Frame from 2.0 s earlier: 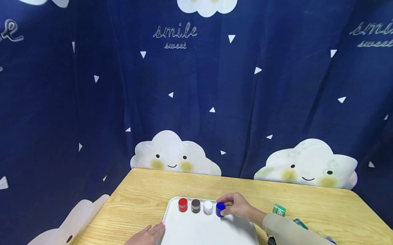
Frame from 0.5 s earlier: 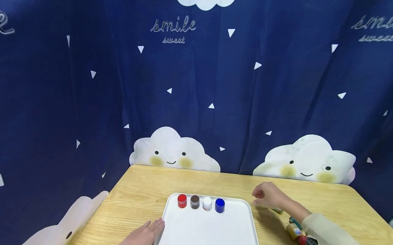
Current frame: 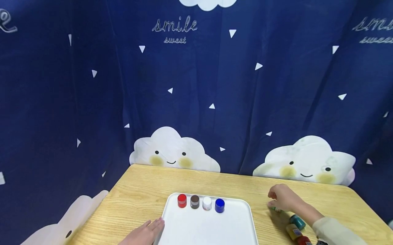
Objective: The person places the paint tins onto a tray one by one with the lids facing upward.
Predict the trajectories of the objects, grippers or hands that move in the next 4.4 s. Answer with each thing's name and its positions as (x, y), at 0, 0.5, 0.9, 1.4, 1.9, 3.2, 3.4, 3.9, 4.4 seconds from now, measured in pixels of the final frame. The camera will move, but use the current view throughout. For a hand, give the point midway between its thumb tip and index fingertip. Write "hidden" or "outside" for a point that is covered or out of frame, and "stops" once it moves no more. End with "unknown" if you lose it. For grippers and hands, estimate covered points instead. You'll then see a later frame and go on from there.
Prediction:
light green paint tin: (276, 208) (276, 205) (274, 206) (273, 205) (273, 206) (250, 211) (245, 209) (233, 210) (233, 208)
right hand: (270, 201) (277, 205) (276, 208) (275, 208) (274, 208) (251, 207) (246, 205) (234, 208) (234, 207)

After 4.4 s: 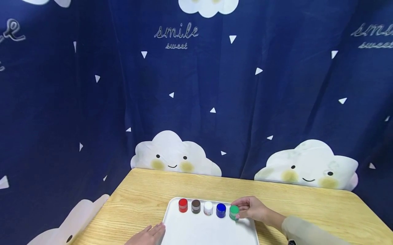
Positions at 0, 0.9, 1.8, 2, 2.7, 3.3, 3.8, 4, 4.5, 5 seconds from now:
yellow paint tin: (296, 238) (296, 238) (296, 238) (296, 238) (295, 238) (286, 231) (279, 225) (277, 225) (275, 225) (264, 222)
right hand: (235, 211) (236, 211) (262, 220) (271, 223) (294, 237) (286, 231) (281, 226) (278, 227) (276, 226) (264, 223)

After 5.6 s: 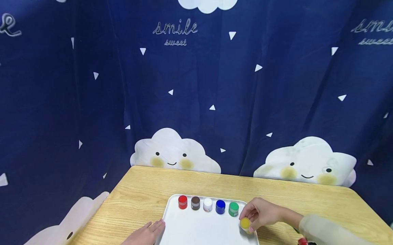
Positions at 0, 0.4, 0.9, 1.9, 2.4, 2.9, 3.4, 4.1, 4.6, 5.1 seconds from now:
yellow paint tin: (246, 225) (231, 227) (205, 228) (180, 217) stops
right hand: (246, 225) (231, 228) (205, 228) (181, 219) (180, 217) (185, 212) (224, 219) (267, 223) (288, 227) (304, 237)

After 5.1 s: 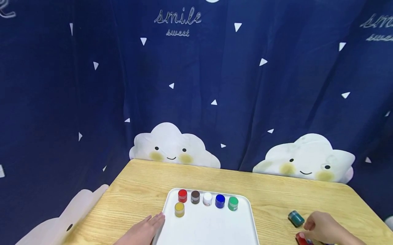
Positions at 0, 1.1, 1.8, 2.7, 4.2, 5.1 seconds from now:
red paint tin: (303, 239) (301, 233) (285, 224) (247, 225) (198, 213) (193, 211)
right hand: (302, 232) (300, 232) (283, 222) (246, 225) (197, 213) (193, 211)

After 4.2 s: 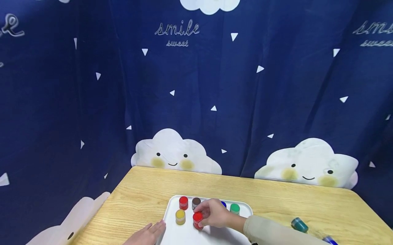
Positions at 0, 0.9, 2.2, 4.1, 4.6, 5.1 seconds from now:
right hand: (198, 219) (194, 217) (224, 212) unknown

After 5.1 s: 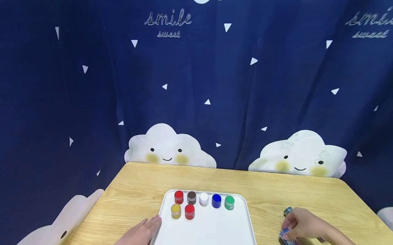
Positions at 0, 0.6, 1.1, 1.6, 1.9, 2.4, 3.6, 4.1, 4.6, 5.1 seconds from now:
light blue paint tin: (287, 237) (262, 219) (239, 215) (224, 219) (216, 220) (206, 216) (204, 213) stops
right hand: (285, 233) (260, 214) (238, 212) (223, 216) (216, 217) (206, 213) (222, 195) (257, 193) (279, 199) (286, 206)

